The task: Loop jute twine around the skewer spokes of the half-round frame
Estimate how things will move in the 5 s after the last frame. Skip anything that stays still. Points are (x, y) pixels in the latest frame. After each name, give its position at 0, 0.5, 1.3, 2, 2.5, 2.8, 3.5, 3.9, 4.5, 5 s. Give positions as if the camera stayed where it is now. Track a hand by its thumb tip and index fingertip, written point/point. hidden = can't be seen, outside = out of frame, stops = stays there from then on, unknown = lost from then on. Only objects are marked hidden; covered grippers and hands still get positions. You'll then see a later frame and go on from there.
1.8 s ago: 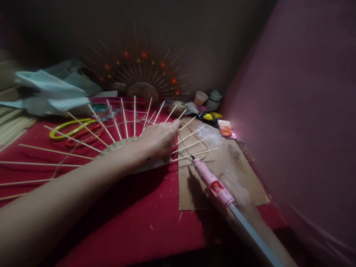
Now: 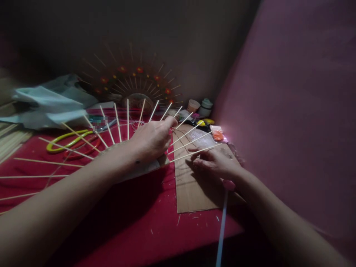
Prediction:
jute twine strand: (188, 141) (195, 133) (193, 147) (187, 144) (189, 143) (191, 144) (187, 148) (185, 148) stops
left hand: (168, 135)/(176, 127) (170, 137)/(178, 135) (169, 137)/(177, 136) (170, 136)/(179, 135) (171, 138)/(179, 137) (171, 139)/(179, 137) (170, 139)/(179, 139) (170, 139)/(179, 139) (172, 140)/(181, 135) (170, 139)/(179, 135)
right hand: (195, 161)/(191, 162) (208, 140)/(207, 139) (209, 156)/(204, 155) (195, 156)/(189, 150) (197, 147)/(195, 149) (198, 149)/(198, 149) (195, 157)/(193, 153) (191, 154)/(191, 153) (186, 155)/(186, 153) (189, 157)/(188, 155)

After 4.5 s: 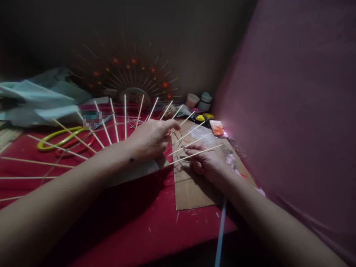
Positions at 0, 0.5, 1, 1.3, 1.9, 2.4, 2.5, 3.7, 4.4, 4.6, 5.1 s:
half-round frame with skewer spokes and pale blue center: (123, 152) (123, 151) (122, 150) (124, 150) (126, 152) (125, 151) (125, 151) (122, 164) stops
jute twine strand: (181, 145) (182, 145) (184, 145) (184, 147) (184, 148) (184, 149) (184, 149) (192, 156) (201, 154) (201, 153) (198, 150)
left hand: (170, 135)/(179, 130) (168, 134)/(177, 130) (167, 131)/(175, 127) (168, 132)/(175, 128) (168, 136)/(176, 130) (167, 137)/(177, 130) (167, 137)/(177, 130) (187, 164)/(183, 169) (187, 164)/(183, 170) (187, 163)/(182, 170) (184, 160)/(181, 166)
right hand: (184, 151)/(185, 148) (188, 153)/(186, 151) (189, 158)/(189, 159) (194, 163)/(190, 162) (194, 155)/(192, 158) (194, 152)/(190, 156) (194, 152)/(190, 155) (198, 158)/(195, 163) (215, 163)/(203, 152) (216, 163)/(203, 146) (219, 156)/(207, 144)

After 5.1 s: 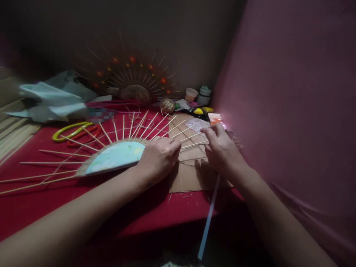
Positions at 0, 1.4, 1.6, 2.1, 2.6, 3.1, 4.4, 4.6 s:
half-round frame with skewer spokes and pale blue center: (119, 149) (119, 151) (119, 151) (118, 151) (116, 150) (114, 158) stops
jute twine strand: (190, 139) (184, 145) (187, 144) (197, 140) (199, 141) (190, 132) (174, 146) (174, 146)
red yarn ball: hidden hidden hidden hidden hidden hidden (150, 91) (157, 72)
left hand: (177, 148)/(174, 153) (181, 154)/(180, 150) (181, 156)/(179, 159) (180, 157)/(179, 161) (180, 153)/(179, 157) (182, 165)/(182, 167) unknown
right hand: (211, 144)/(200, 132) (187, 147)/(184, 151) (192, 146)/(193, 152) (206, 146)/(203, 148) (223, 134)/(222, 136) (191, 116)/(191, 118) (147, 93)/(149, 91) (154, 80)/(157, 75)

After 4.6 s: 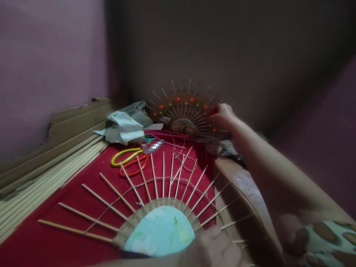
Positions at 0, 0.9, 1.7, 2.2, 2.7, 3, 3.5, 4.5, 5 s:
red yarn ball: (213, 112) hidden hidden hidden hidden hidden hidden outside hidden

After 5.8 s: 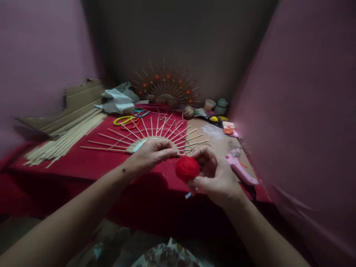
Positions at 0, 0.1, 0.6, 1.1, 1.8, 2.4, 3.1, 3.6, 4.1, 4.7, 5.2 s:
red yarn ball: (187, 169) (196, 161) (196, 151) (193, 166) (201, 166) (206, 149) (184, 170) (202, 107) hidden hidden hidden
left hand: (179, 151)/(176, 156) (175, 148)/(174, 153) (192, 180)/(183, 188) (184, 159)/(180, 164) (184, 156)/(178, 164) (185, 168)/(180, 175) (172, 144)/(168, 153) (163, 149)/(159, 156) (155, 157)/(156, 161) (159, 157)/(159, 164) (170, 149)/(164, 152)
right hand: (188, 184)/(195, 161) (196, 173)/(203, 153) (195, 157)/(200, 148) (192, 177)/(199, 158) (197, 175)/(206, 158) (202, 158)/(209, 149) (183, 180)/(185, 165) (201, 109)/(205, 105) (201, 91)/(201, 93) (200, 97)/(201, 92) (207, 121)/(210, 115)

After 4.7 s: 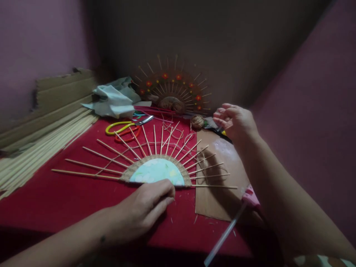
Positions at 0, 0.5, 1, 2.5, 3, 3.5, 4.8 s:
half-round frame with skewer spokes and pale blue center: (156, 164) (156, 164) (156, 164) (158, 155) (154, 153) stops
jute twine strand: (202, 163) (202, 163) (204, 169) (211, 163) (208, 158) (209, 160) (211, 161)
left hand: (170, 197)/(169, 206) (189, 192)/(180, 195) (207, 203)/(201, 199) (195, 165)/(200, 155) (194, 168)/(201, 156) (194, 172)/(201, 160) (197, 173)/(202, 160)
right hand: (224, 112)/(226, 105) (231, 144)/(235, 136) (232, 148)/(228, 141) (243, 143)/(242, 136) (215, 162)/(214, 158) (226, 161)/(217, 156) (236, 149)/(229, 153)

